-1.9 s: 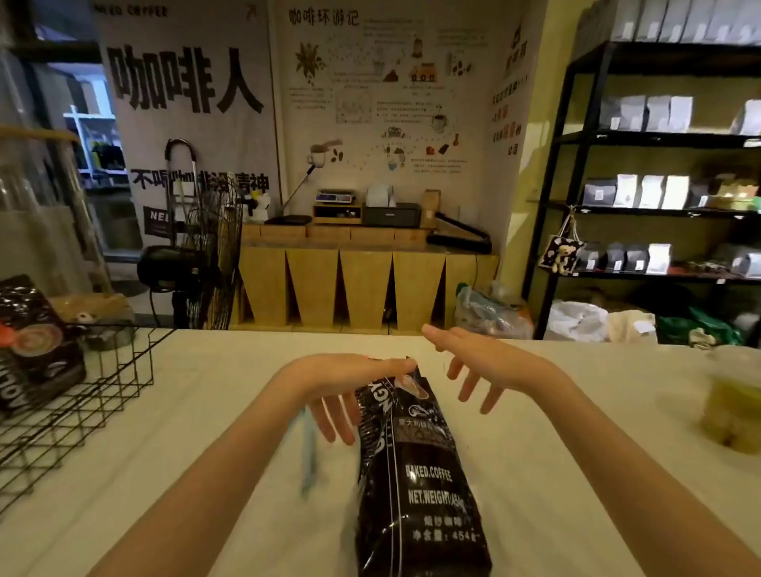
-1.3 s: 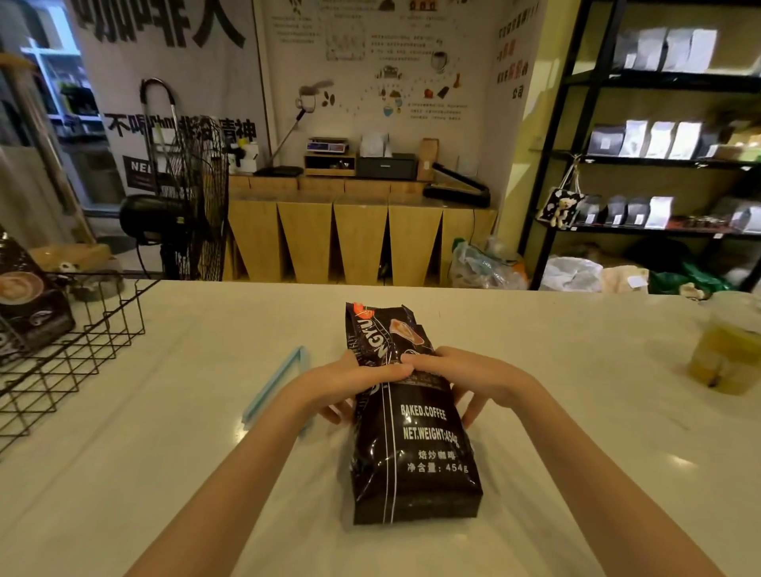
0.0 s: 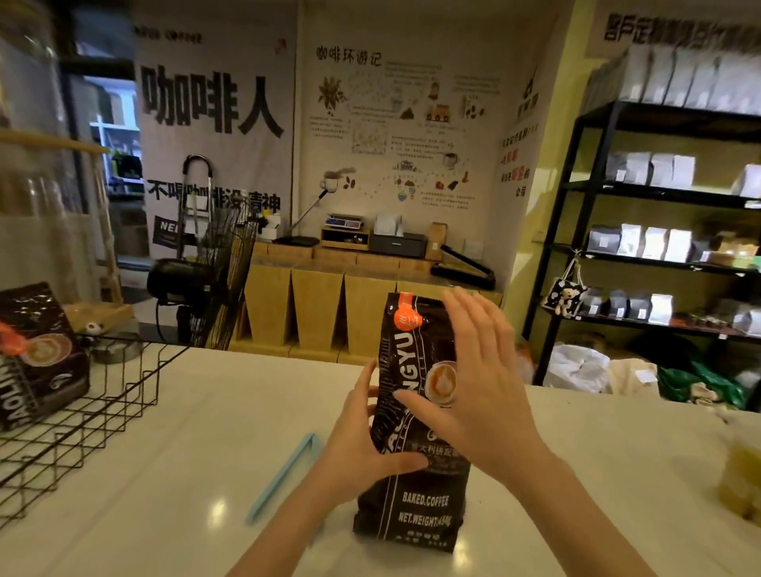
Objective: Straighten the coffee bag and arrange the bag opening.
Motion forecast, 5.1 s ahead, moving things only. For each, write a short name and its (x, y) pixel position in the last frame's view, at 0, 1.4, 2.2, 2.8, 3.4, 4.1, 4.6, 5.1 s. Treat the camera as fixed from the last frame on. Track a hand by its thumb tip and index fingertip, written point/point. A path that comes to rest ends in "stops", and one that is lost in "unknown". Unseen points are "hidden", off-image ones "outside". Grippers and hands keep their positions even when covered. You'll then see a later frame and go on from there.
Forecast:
dark brown coffee bag: (416, 422) (452, 454) (453, 446) (459, 451) (460, 454) (461, 456) (450, 464) (456, 468)
left hand: (438, 459)/(382, 354) (411, 425)/(428, 431) (401, 434)/(419, 454) (456, 477)/(428, 412) (439, 466)/(433, 420) (438, 459)/(428, 429) (453, 440)/(424, 422) (444, 435)/(434, 415)
right hand: (394, 389)/(438, 295) (421, 339)/(430, 343) (435, 330)/(449, 334) (426, 334)/(434, 336) (449, 342)/(449, 337) (459, 332)/(468, 331) (411, 317)/(452, 325) (401, 311)/(437, 321)

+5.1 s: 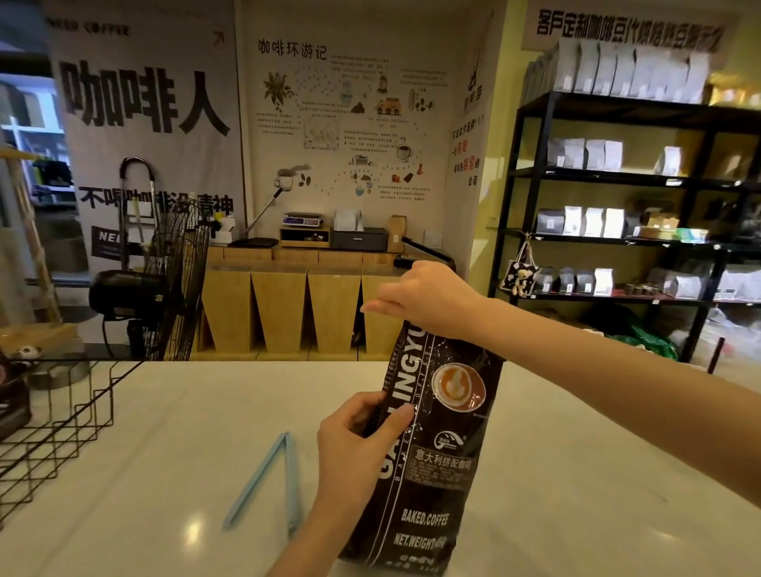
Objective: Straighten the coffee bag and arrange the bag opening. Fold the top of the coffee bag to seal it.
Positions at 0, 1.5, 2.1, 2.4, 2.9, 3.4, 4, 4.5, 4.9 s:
dark brown coffee bag: (426, 443) (364, 433) (346, 434) (344, 435) (343, 432) (347, 437) (363, 431) (359, 431) (362, 436)
left hand: (413, 414)/(403, 397) (389, 380)/(395, 348) (382, 388)/(379, 390) (382, 392)/(376, 393) (387, 382)/(374, 387) (367, 329)/(364, 329) (399, 330)/(393, 328) (356, 324)/(373, 299) (365, 316)/(379, 304)
right hand: (363, 302)/(399, 308) (387, 464)/(399, 410) (392, 485)/(412, 420) (394, 492)/(400, 439) (372, 426)/(366, 394) (384, 427)/(369, 401) (378, 386)/(365, 387) (379, 385)/(369, 384) (380, 386)/(376, 387)

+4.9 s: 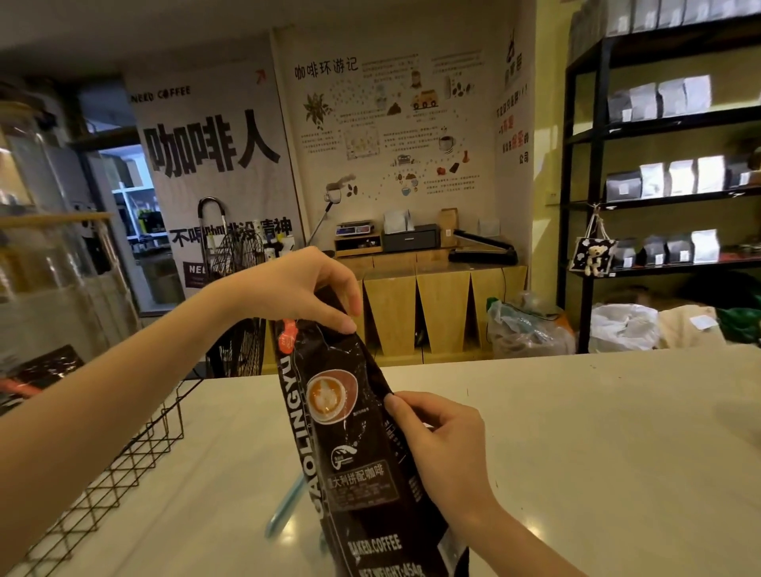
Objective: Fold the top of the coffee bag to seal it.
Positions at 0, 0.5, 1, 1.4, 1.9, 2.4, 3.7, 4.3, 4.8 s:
dark brown coffee bag: (363, 452) (373, 453) (392, 449) (406, 449) (415, 448) (413, 452) (416, 454) (405, 452) (404, 449)
left hand: (360, 326)/(371, 313) (377, 323)/(381, 316) (376, 314)/(343, 285) (380, 339)/(378, 341) (380, 326)/(394, 326) (365, 296)/(383, 323) (376, 369)/(386, 377) (365, 362)/(366, 343) (373, 368)/(362, 354)
right hand: (384, 398)/(375, 400) (401, 390)/(387, 393) (384, 363)/(387, 354) (396, 346)/(402, 337) (418, 347)/(423, 341) (411, 359)/(412, 371) (420, 307)/(425, 323) (435, 358)/(438, 336) (423, 380)/(438, 364)

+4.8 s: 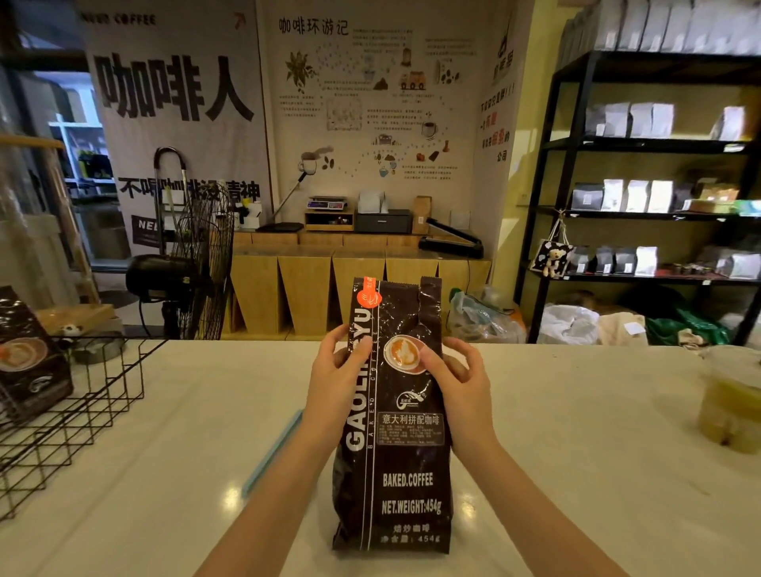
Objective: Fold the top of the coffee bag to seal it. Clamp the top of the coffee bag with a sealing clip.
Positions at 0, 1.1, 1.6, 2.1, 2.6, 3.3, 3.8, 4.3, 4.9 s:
dark brown coffee bag: (395, 416) (393, 416) (394, 421) (399, 448) (400, 449) (401, 454) (400, 456) stops
light blue sealing clip: (275, 451) (275, 451) (275, 451) (275, 451) (275, 451) (275, 451) (275, 451) (288, 463) (309, 354)
left hand: (370, 337)/(357, 322) (362, 345)/(351, 322) (381, 347)/(377, 299) (379, 352)/(377, 337) (378, 347)/(386, 349) (365, 338)/(381, 340) (285, 416)/(317, 408) (296, 434)/(300, 426) (277, 368)/(288, 362)
right hand: (421, 351)/(432, 338) (430, 343)/(452, 344) (427, 346)/(421, 314) (426, 346)/(420, 331) (429, 344)/(420, 340) stops

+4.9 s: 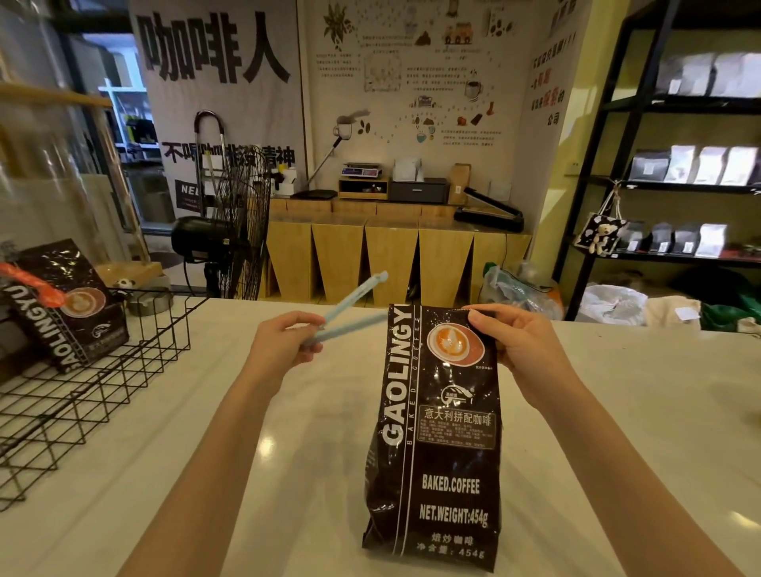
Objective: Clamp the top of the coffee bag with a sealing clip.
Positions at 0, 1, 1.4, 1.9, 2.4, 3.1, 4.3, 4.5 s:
dark brown coffee bag: (436, 426) (436, 429) (439, 430) (439, 426) (437, 432) (424, 425) stops
light blue sealing clip: (351, 312) (473, 329) (477, 319) (476, 307) (479, 308) (474, 298) (505, 308) (514, 307)
left hand: (313, 328)/(324, 323) (409, 308)/(413, 310) (413, 309)/(415, 311) (411, 308)/(410, 313) (407, 307)/(413, 309) (398, 296)/(402, 307) (476, 314)/(486, 291) (473, 312)/(481, 292)
right hand: (468, 312)/(460, 310) (468, 311)/(457, 306) (472, 307)/(455, 306) (486, 322)/(470, 297) (481, 331)/(475, 306) (485, 324)/(474, 318) (485, 324)/(461, 308) (480, 326)/(465, 308)

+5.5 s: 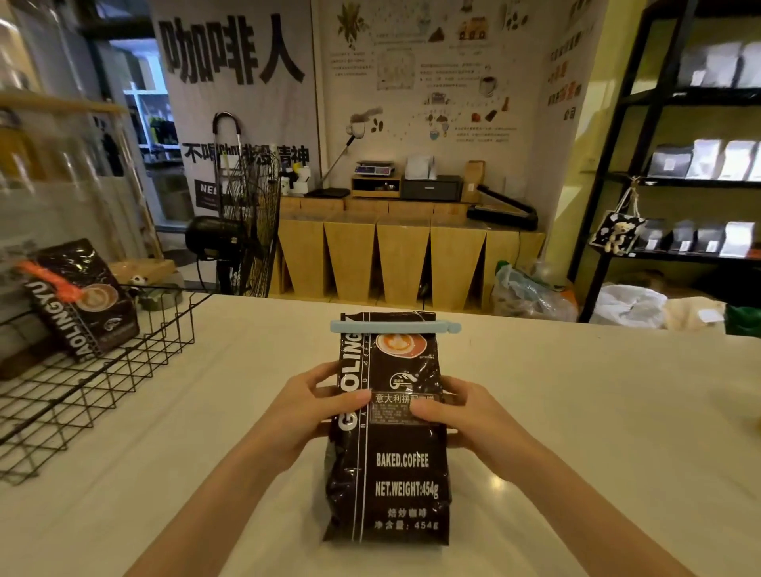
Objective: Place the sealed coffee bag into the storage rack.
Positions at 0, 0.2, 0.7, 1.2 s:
dark brown coffee bag: (388, 422) (372, 392) (138, 256) outside
light blue sealing clip: (395, 327) (377, 301) (123, 160) outside
left hand: (372, 402)/(364, 367) (353, 379)/(343, 339) (103, 259)/(80, 211) outside
right hand: (405, 410)/(407, 385) (391, 387)/(391, 359) (167, 263)/(180, 232) outside

